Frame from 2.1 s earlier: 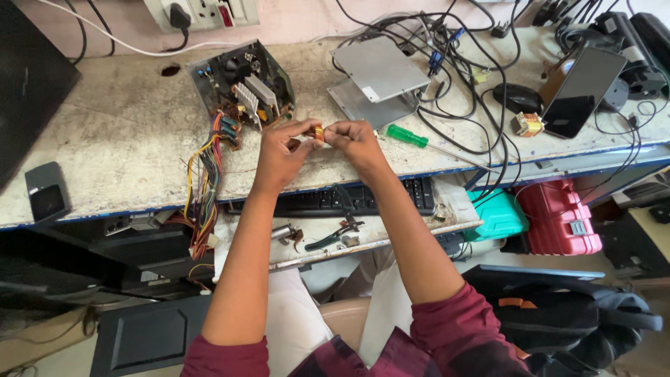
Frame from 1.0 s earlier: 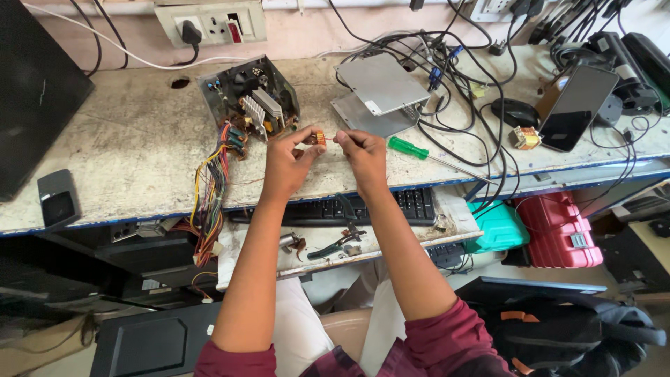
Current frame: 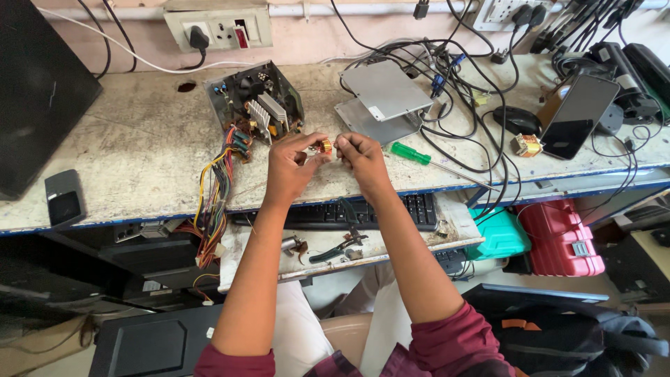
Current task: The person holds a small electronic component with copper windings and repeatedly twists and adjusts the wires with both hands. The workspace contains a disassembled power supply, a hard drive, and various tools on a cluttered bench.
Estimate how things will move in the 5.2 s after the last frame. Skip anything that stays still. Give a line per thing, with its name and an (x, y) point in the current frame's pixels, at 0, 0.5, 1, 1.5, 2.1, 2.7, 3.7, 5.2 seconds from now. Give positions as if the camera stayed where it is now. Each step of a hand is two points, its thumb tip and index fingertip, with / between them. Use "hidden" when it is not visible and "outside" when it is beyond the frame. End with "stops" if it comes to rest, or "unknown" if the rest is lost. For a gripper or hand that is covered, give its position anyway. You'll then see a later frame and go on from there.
left hand: (333, 156)/(326, 136) (329, 153)/(324, 130) (330, 164)/(330, 142) (325, 154)/(319, 132) (317, 155)/(320, 138) (322, 157)/(322, 137) (321, 154)/(319, 136) (326, 164)/(325, 150)
right hand: (340, 141)/(335, 147) (339, 142)/(336, 138) (339, 147)/(336, 150) (334, 149)/(334, 133) (325, 162)/(325, 155) (315, 169)/(321, 164) (331, 150)/(331, 152) (332, 148)/(334, 148)

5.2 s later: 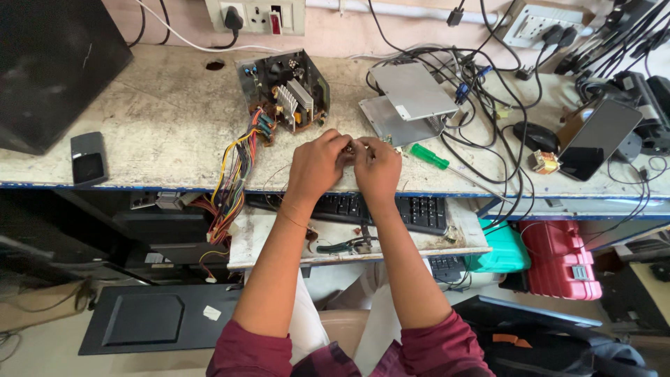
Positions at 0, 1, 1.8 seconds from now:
small copper-wound toroidal coil: (349, 150) (345, 136) (340, 129)
left hand: (349, 157)/(351, 143) (350, 145)/(347, 127) (340, 135)/(339, 115)
right hand: (357, 142)/(358, 142) (452, 141)/(421, 171) (356, 137)/(358, 133)

